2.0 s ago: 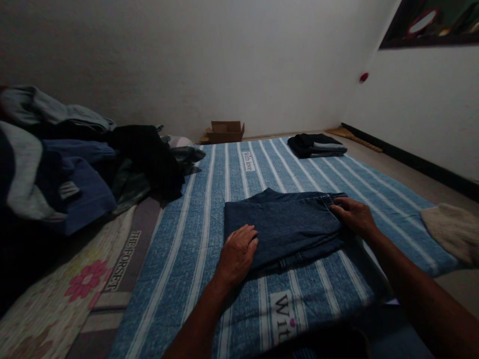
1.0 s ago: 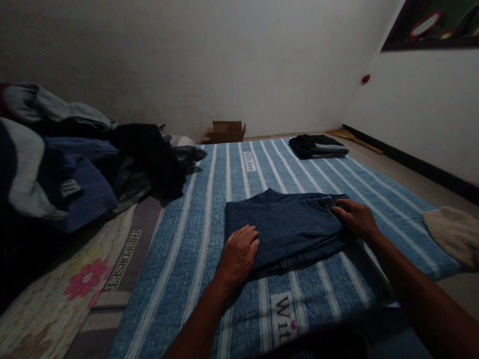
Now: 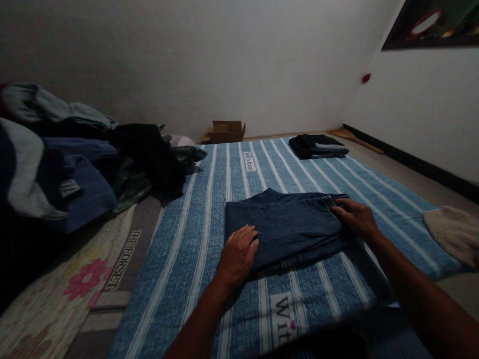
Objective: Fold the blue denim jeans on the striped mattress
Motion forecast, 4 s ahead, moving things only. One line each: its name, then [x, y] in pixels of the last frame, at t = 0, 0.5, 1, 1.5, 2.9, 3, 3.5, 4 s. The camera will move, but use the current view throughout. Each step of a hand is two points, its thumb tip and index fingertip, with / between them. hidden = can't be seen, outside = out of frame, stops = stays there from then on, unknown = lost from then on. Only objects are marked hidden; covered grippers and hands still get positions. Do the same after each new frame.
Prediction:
blue denim jeans: [287, 230] [287, 230] [287, 230] [287, 230] [284, 230] [284, 230] [289, 228] [313, 211]
left hand: [256, 241]/[260, 234] [256, 241]/[260, 234] [256, 241]/[260, 234] [256, 241]/[260, 234] [256, 241]/[259, 234] [256, 241]/[259, 234] [262, 243]/[262, 234] [284, 253]/[277, 221]

